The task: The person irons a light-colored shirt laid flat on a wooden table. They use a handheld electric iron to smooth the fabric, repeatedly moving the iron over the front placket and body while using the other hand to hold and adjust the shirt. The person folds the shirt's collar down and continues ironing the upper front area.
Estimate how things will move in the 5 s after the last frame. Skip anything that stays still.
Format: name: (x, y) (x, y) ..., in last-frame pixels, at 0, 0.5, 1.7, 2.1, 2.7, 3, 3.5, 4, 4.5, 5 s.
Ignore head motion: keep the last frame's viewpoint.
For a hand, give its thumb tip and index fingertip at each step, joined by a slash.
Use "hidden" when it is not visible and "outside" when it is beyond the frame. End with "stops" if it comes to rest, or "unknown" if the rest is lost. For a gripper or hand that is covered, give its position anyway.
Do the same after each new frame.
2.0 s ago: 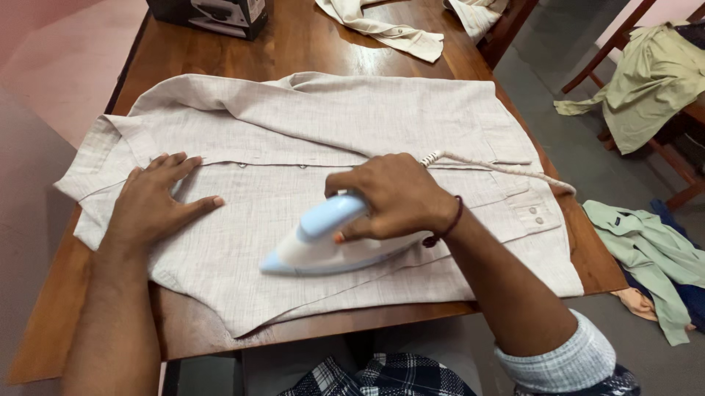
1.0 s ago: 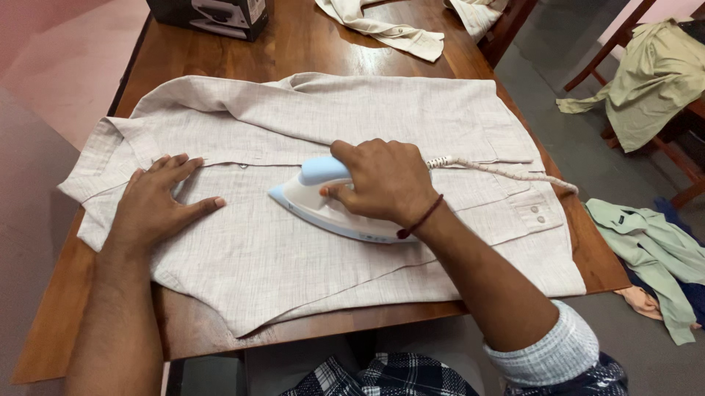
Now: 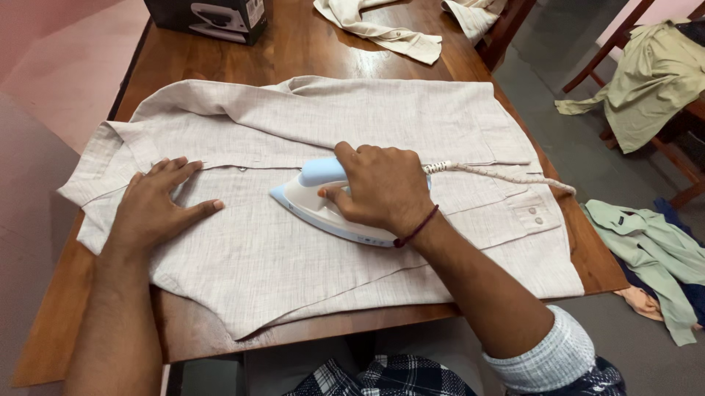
white and light blue electric iron: (344, 204) (343, 224) (344, 220) (348, 220) (350, 201) (355, 218) (353, 192) (365, 222) (356, 196) (366, 225)
right hand: (321, 194)/(353, 172) (326, 221)/(351, 190) (324, 216)/(352, 188) (331, 224)/(354, 190) (325, 198)/(352, 171) (339, 221)/(360, 187) (331, 184)/(358, 163) (358, 233)/(371, 196) (331, 187)/(361, 165) (359, 234)/(367, 195)

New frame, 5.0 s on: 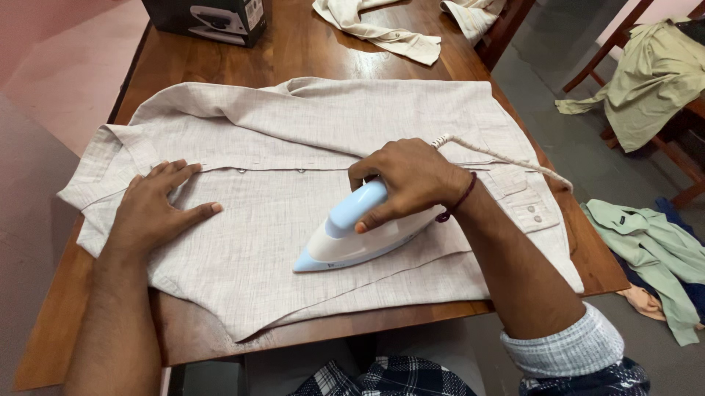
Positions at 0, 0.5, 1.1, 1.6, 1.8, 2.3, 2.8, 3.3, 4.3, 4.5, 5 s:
white and light blue electric iron: (367, 225) (356, 195) (365, 226) (348, 204) (355, 229) (340, 206) (342, 226) (330, 206) (327, 213) (324, 202) (321, 223)
left hand: (224, 215)/(196, 170) (223, 215)/(196, 170) (225, 215)/(196, 170) (218, 207)/(196, 171) (216, 205)/(196, 171) (208, 192)/(196, 170) (205, 190)/(196, 171) (201, 187)/(196, 172) stops
right hand: (359, 235)/(367, 196) (331, 187)/(361, 165) (359, 236)/(361, 197) (325, 203)/(348, 175) (344, 239)/(357, 199) (316, 202)/(341, 172) (325, 230)/(344, 195) (303, 201)/(332, 172) (301, 209)/(334, 183) (294, 190)/(330, 168) (298, 220)/(330, 190)

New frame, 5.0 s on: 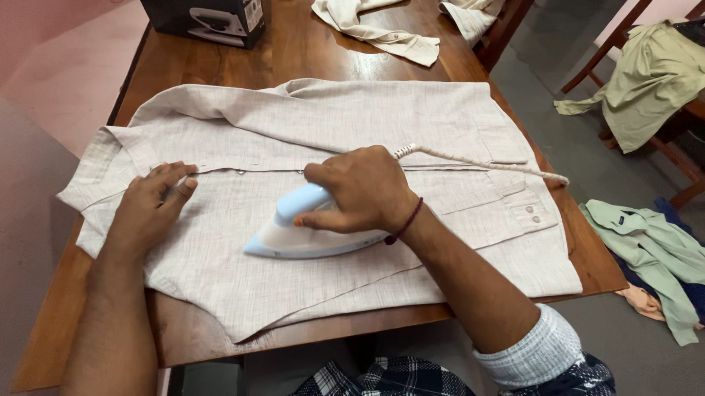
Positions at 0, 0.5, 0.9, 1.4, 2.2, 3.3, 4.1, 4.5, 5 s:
white and light blue electric iron: (319, 223) (317, 208) (313, 218) (310, 213) (307, 235) (296, 238) (291, 237) (295, 238) (295, 224)
left hand: (196, 184)/(193, 173) (195, 181)/(194, 174) (193, 181)/(193, 174) (192, 181)/(193, 174) (184, 173)/(192, 172) stops
right hand: (297, 220)/(328, 191) (286, 197)/(325, 177) (287, 216)/(323, 187) (280, 206)/(319, 180) (282, 237)/(318, 201) (268, 238)/(305, 201) (263, 240)/(303, 204) (267, 240)/(309, 205) (261, 222)/(301, 193)

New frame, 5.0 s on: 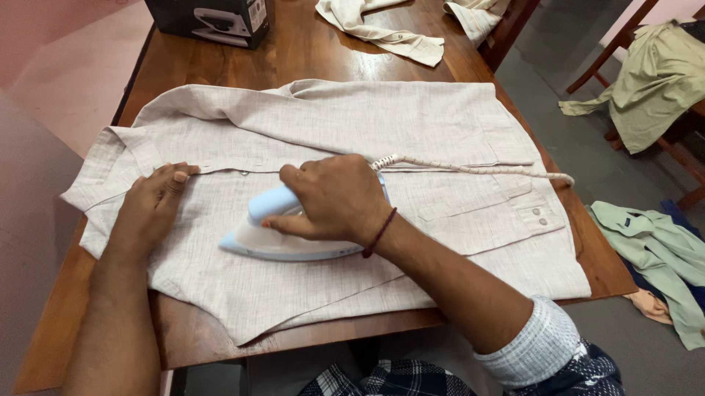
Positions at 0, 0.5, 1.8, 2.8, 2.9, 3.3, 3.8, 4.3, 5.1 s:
white and light blue electric iron: (298, 225) (306, 244) (319, 212) (330, 210) (331, 215) (342, 245) (334, 205) (348, 244) (366, 229)
left hand: (185, 170)/(195, 172) (186, 171)/(195, 171) (186, 171)/(194, 172) (186, 173)/(195, 171) (187, 173)/(195, 172) (186, 170)/(195, 171) (186, 172)/(194, 171) (207, 190)/(197, 172) (224, 219)/(200, 174)
right hand: (265, 223)/(305, 194) (281, 247)/(321, 210) (288, 202)/(331, 182) (300, 199)/(345, 183) (299, 205)/(344, 185) (319, 251)/(355, 213) (305, 190)/(344, 170) (330, 247)/(360, 210) (346, 230)/(371, 197)

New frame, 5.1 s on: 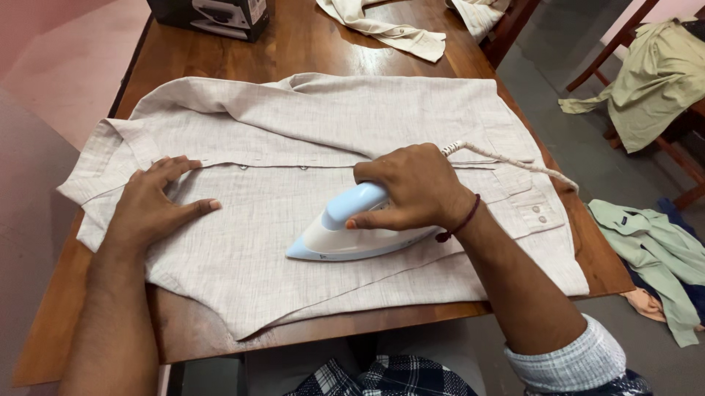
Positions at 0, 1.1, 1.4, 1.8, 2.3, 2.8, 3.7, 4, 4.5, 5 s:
white and light blue electric iron: (366, 223) (363, 197) (366, 213) (364, 207) (367, 215) (362, 202) (364, 202) (363, 198) (366, 215) (364, 212)
right hand: (346, 225)/(371, 192) (336, 187)/(376, 167) (344, 211)/(373, 181) (338, 203)/(370, 173) (344, 216)/(372, 183) (335, 196)/(374, 171) (336, 195)/(374, 170) (336, 187)/(380, 172) (343, 215)/(372, 182) (340, 211)/(372, 180)

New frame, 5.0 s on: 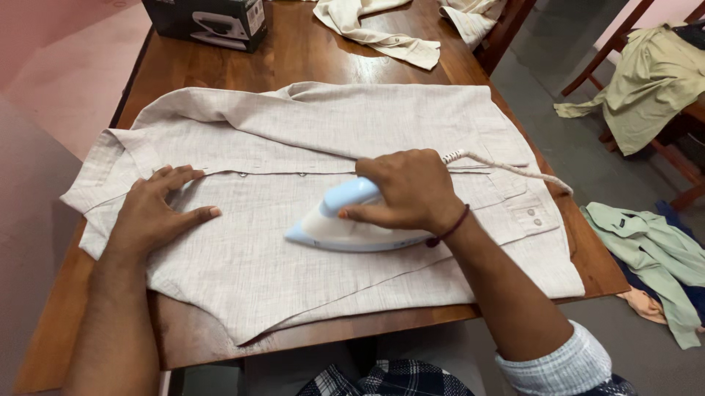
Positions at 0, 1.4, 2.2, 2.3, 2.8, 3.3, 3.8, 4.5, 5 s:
white and light blue electric iron: (363, 217) (364, 196) (266, 233) (265, 231) (273, 220) (289, 265) (301, 239) (316, 255) (329, 201)
left hand: (222, 220)/(201, 178) (216, 210)/(201, 176) (107, 159)/(173, 151) (111, 161)/(174, 153) (146, 164)/(186, 168) (172, 167)/(190, 173) (173, 166)/(189, 172) (178, 168)/(188, 171) (186, 172)/(185, 173)
right hand: (339, 216)/(371, 185) (336, 183)/(374, 170) (231, 236)/(273, 205) (228, 232)/(267, 201) (229, 212)/(270, 189) (266, 272)/(302, 231) (265, 241)/(311, 213) (292, 263)/(329, 223) (295, 192)/(335, 170)

